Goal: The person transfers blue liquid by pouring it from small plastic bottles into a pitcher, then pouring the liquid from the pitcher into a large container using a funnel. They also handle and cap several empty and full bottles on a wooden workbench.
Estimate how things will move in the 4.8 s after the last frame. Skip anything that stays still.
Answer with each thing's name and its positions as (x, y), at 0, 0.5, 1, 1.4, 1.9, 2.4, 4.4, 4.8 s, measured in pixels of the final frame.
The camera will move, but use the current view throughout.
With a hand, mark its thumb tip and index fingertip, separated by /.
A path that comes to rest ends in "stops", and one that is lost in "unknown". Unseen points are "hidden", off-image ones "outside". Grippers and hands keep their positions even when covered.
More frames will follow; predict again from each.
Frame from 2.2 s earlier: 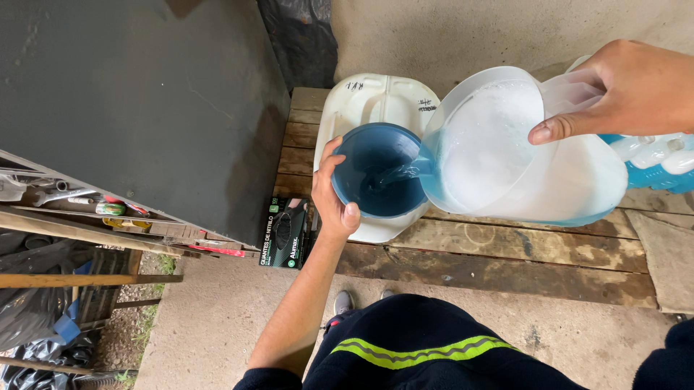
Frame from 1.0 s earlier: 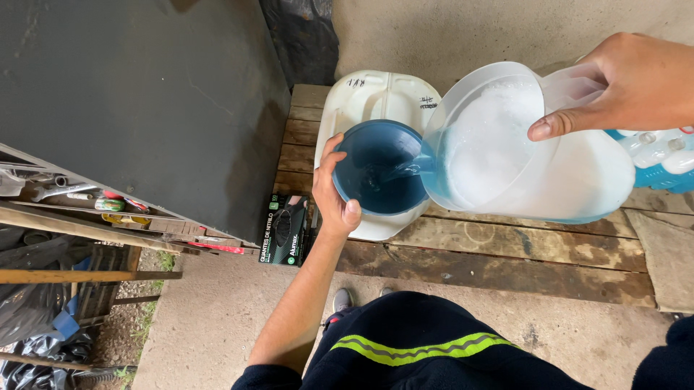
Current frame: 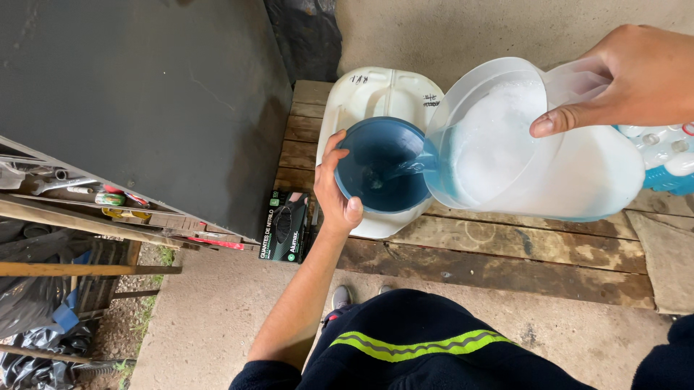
translucent plastic pitcher: (528, 143) (530, 141) (532, 141) (534, 140) (535, 141) (536, 139) (543, 134) (538, 135)
right hand: (534, 131)/(627, 85) (530, 128)/(624, 81) (528, 128)/(622, 83) (526, 127)/(624, 82) (523, 126)/(616, 91) (518, 124)/(616, 71) (568, 118)/(660, 80) (492, 113)/(568, 85)

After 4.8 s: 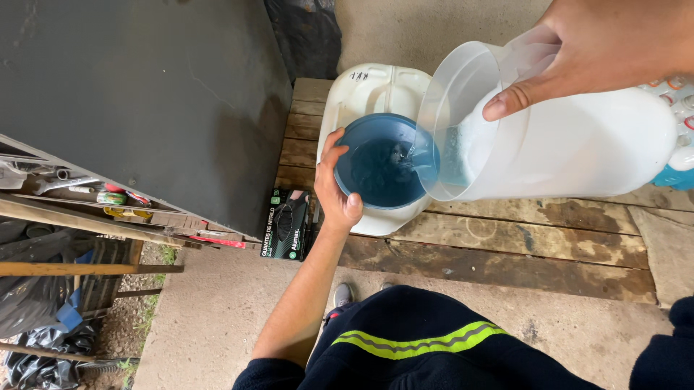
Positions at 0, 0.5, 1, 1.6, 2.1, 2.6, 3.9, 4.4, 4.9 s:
translucent plastic pitcher: (540, 130) (543, 127) (552, 117) (561, 121) (559, 131) (517, 147) (645, 248) stops
right hand: (493, 108)/(571, 78) (479, 115)/(542, 102) (480, 107)/(552, 77) (469, 114)/(534, 82) (471, 122)/(538, 97) (566, 135)/(655, 117) (673, 282)/(659, 287) (679, 294)/(648, 289) (653, 384)/(617, 370)

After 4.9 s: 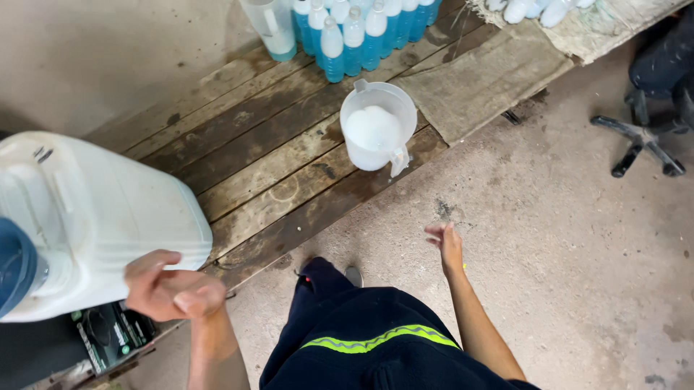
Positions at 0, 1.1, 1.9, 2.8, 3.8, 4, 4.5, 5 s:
plastic bottle with blue neck ring: (423, 1) (423, 1) (423, 1) (412, 22) (465, 73) (474, 64) (464, 84) (492, 74)
plastic bottle with white neck ring: outside outside outside outside (507, 48) (511, 45) (496, 63) (496, 64)
left hand: (165, 305)/(149, 276) outside outside (414, 6)/(411, 5) (477, 69)/(467, 63) (488, 59)/(480, 46) (481, 83)/(464, 70) (514, 64)/(493, 51)
right hand: (452, 221)/(433, 226) (504, 133)/(514, 133) outside outside (520, 41)/(516, 31) (515, 46)/(512, 24) (491, 74)/(489, 55) (490, 77)/(488, 62)

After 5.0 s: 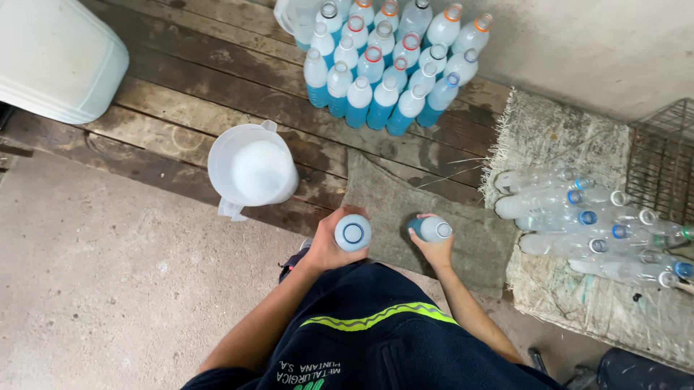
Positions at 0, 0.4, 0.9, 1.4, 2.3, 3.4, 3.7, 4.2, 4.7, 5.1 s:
plastic bottle with blue neck ring: (352, 233) (222, 213) (170, 182) (202, 186) (225, 182) (260, 124) (269, 120) (273, 114) (277, 107) (285, 103)
plastic bottle with white neck ring: (430, 229) (385, 224) (277, 213) (279, 216) (351, 204) (378, 157) (378, 154) (370, 158) (365, 148) (369, 146)
left hand: (369, 246)/(365, 218) (245, 236)/(237, 200) (178, 195)/(182, 165) (201, 201)/(218, 178) (226, 196)/(230, 167) (274, 136)/(279, 132) (278, 133)/(287, 129) (278, 127)/(290, 125) (257, 112)/(294, 120) (263, 110)/(300, 118)
right hand: (408, 233)/(421, 220) (358, 230)/(371, 213) (253, 220)/(262, 201) (263, 221)/(270, 198) (333, 223)/(343, 184) (361, 163)/(335, 150) (349, 151)/(343, 149) (344, 155)/(340, 157) (338, 151)/(339, 152) (343, 151)/(343, 152)

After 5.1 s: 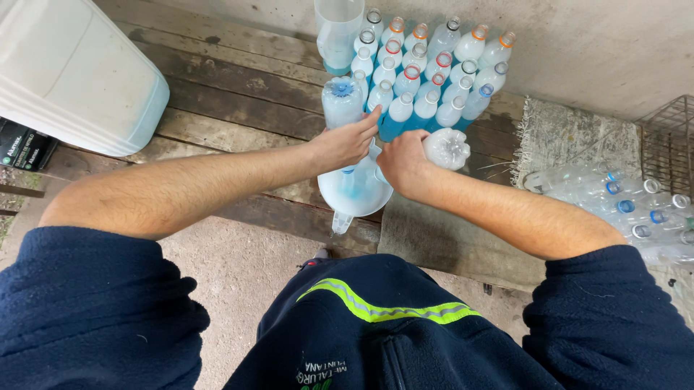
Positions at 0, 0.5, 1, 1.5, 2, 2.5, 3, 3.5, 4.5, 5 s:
plastic bottle with blue neck ring: (345, 119) (348, 114) (314, 153) (353, 155) (476, 190) (577, 270) (585, 271) (587, 261) (616, 259) (612, 255)
plastic bottle with white neck ring: (425, 154) (447, 164) (400, 200) (418, 217) (548, 269) (633, 295) (628, 284) (630, 278) (639, 275) (636, 274)
left hand: (328, 127)/(361, 132) (331, 126)/(366, 132) (311, 164)/(337, 145) (368, 176)/(371, 127) (516, 211)/(542, 168) (611, 288)/(642, 260) (622, 288)/(640, 265) (633, 272)/(644, 267) (674, 265)/outside (653, 220)/(648, 215)
right hand: (401, 160)/(399, 161) (411, 169)/(408, 163) (405, 221)/(404, 186) (412, 229)/(432, 195) (547, 269)/(574, 259) (634, 291)/(677, 303) (625, 282)/(659, 287) (624, 277)/(660, 281) (634, 279)/(673, 288) (496, 284)/(500, 290)

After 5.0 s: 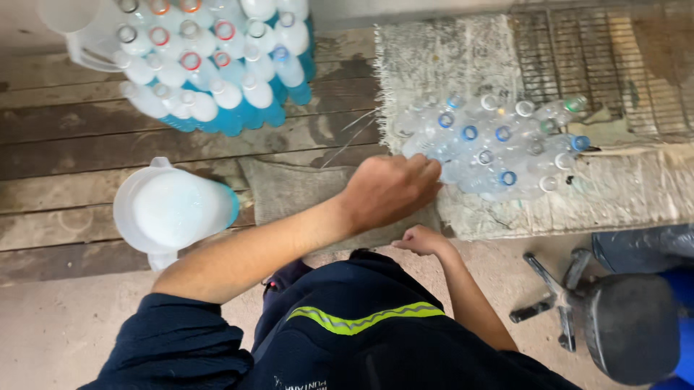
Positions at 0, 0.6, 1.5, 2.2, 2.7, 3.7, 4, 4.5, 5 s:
clear plastic bottle with pale neck: (236, 104) (244, 102) (291, 177) (309, 214) (320, 213) (140, 231) (122, 228) (119, 175) (117, 157)
clear ribbed plastic bottle: (264, 100) (266, 100) (331, 188) (354, 203) (356, 204) (273, 194) (269, 188) (245, 177) (229, 169)
left hand: (431, 175)/(426, 170) (224, 86)/(219, 65) (264, 182)/(269, 164) (308, 223)/(307, 211) (322, 227)/(311, 207) (116, 262)/(109, 238) (91, 250)/(98, 226) (104, 193)/(115, 181) (90, 187)/(98, 172)
right hand: (399, 241)/(408, 244) (252, 95)/(247, 67) (309, 181)/(322, 173) (325, 217)/(342, 196) (328, 223)/(338, 200) (265, 228)/(240, 193) (260, 217)/(226, 190) (208, 191)/(192, 186) (183, 181)/(172, 185)

